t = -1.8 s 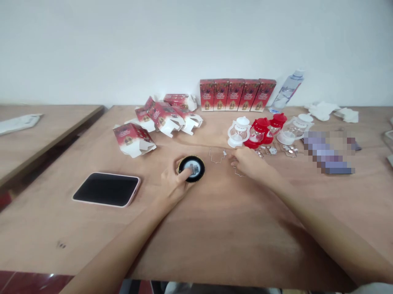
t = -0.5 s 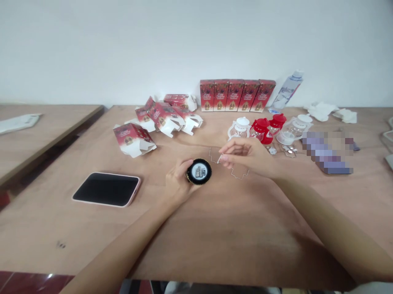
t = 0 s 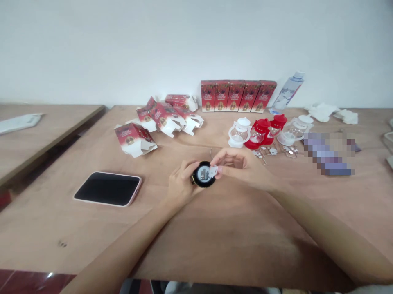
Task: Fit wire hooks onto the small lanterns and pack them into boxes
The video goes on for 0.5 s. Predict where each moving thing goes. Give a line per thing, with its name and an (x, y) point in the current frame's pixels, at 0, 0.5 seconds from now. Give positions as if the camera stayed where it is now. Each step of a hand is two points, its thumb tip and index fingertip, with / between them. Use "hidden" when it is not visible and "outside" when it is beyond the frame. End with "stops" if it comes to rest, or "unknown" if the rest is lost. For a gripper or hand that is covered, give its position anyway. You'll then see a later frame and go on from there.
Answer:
small white battery cover: (213, 171) (218, 205)

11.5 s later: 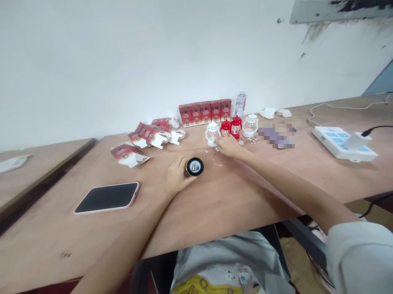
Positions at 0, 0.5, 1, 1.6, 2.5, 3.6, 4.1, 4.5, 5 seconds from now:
bronze lantern with black base: (193, 167) (194, 167) (195, 168) (196, 168) (198, 170) stops
small white battery cover: (217, 149) (213, 145) (208, 162) (202, 164) (201, 171) (203, 172) stops
left hand: (196, 171)/(193, 160) (199, 172)/(195, 161) (200, 172)/(195, 161) (200, 173)/(196, 162) (202, 174)/(198, 163) stops
right hand: (219, 144)/(215, 143) (212, 146)/(209, 143) (207, 160)/(207, 157) (205, 164)/(204, 161) (206, 168)/(201, 170) (207, 168)/(202, 171) (208, 169)/(202, 172) (204, 174)/(200, 174) (204, 172)/(201, 174)

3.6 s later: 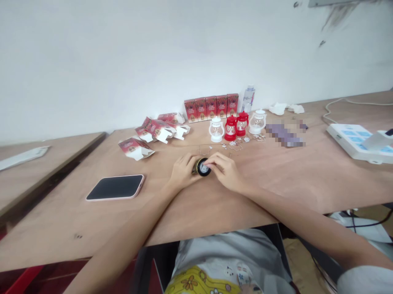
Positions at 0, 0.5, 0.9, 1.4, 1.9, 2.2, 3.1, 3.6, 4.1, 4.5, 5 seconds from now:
small white battery cover: (204, 167) (204, 167) (202, 168) (203, 170) (204, 169) (203, 170) (197, 164) (201, 166) (203, 167) stops
left hand: (205, 171)/(202, 160) (206, 171)/(202, 160) (205, 171)/(201, 160) (206, 172)/(202, 161) (206, 173)/(202, 160) (206, 174)/(202, 161) (201, 166)/(198, 154) (200, 164)/(199, 154) (198, 164)/(197, 152) (199, 164)/(199, 155) (202, 165)/(200, 156)
right hand: (208, 164)/(204, 167) (210, 165)/(204, 167) (206, 169)/(202, 169) (206, 168)/(202, 170) (206, 166)/(203, 170) (204, 168)/(204, 160) (212, 159)/(208, 153) (209, 165)/(205, 156) stops

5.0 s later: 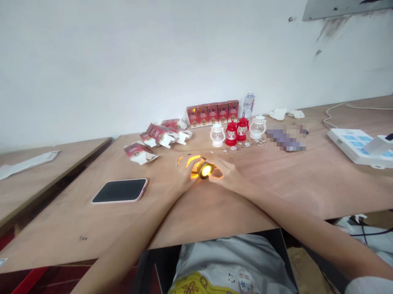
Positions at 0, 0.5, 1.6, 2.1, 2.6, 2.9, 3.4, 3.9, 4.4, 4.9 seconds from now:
bronze lantern with black base: (201, 168) (182, 156) (188, 158) (188, 159) (193, 161) (195, 163) stops
small white battery cover: (206, 171) (184, 155) (190, 159) (191, 159) (195, 162) (199, 164) hidden hidden hidden hidden
tiny clear plastic tab: (212, 152) (212, 152) hidden hidden (202, 158) (199, 162) hidden hidden hidden hidden
left hand: (204, 170)/(201, 161) (184, 159)/(180, 148) (185, 162)/(184, 151) (187, 162)/(185, 152) (191, 165)/(191, 154) (196, 166)/(195, 156) stops
right hand: (211, 173)/(205, 163) (221, 155)/(214, 151) (214, 151)/(205, 150) unknown

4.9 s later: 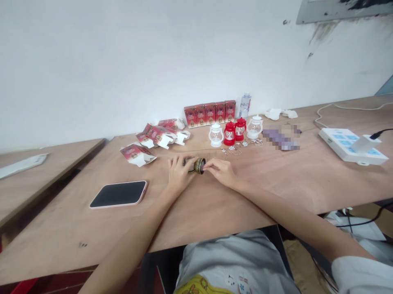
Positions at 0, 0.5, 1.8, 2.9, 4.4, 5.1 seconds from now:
bronze lantern with black base: (196, 165) (194, 162) (186, 159) (195, 159) (192, 160) (198, 158)
thin wire hook: hidden hidden (204, 155) (212, 152) (208, 151) (213, 148)
left hand: (198, 168)/(197, 158) (195, 165)/(192, 156) (179, 156)/(177, 156) (191, 159)/(188, 157) (185, 156)/(184, 157) (193, 160)/(189, 157)
right hand: (205, 167)/(204, 171) (202, 168)/(204, 166) (208, 154)/(202, 153) (215, 159)/(206, 148) (214, 154)/(203, 147) (215, 148)/(211, 147)

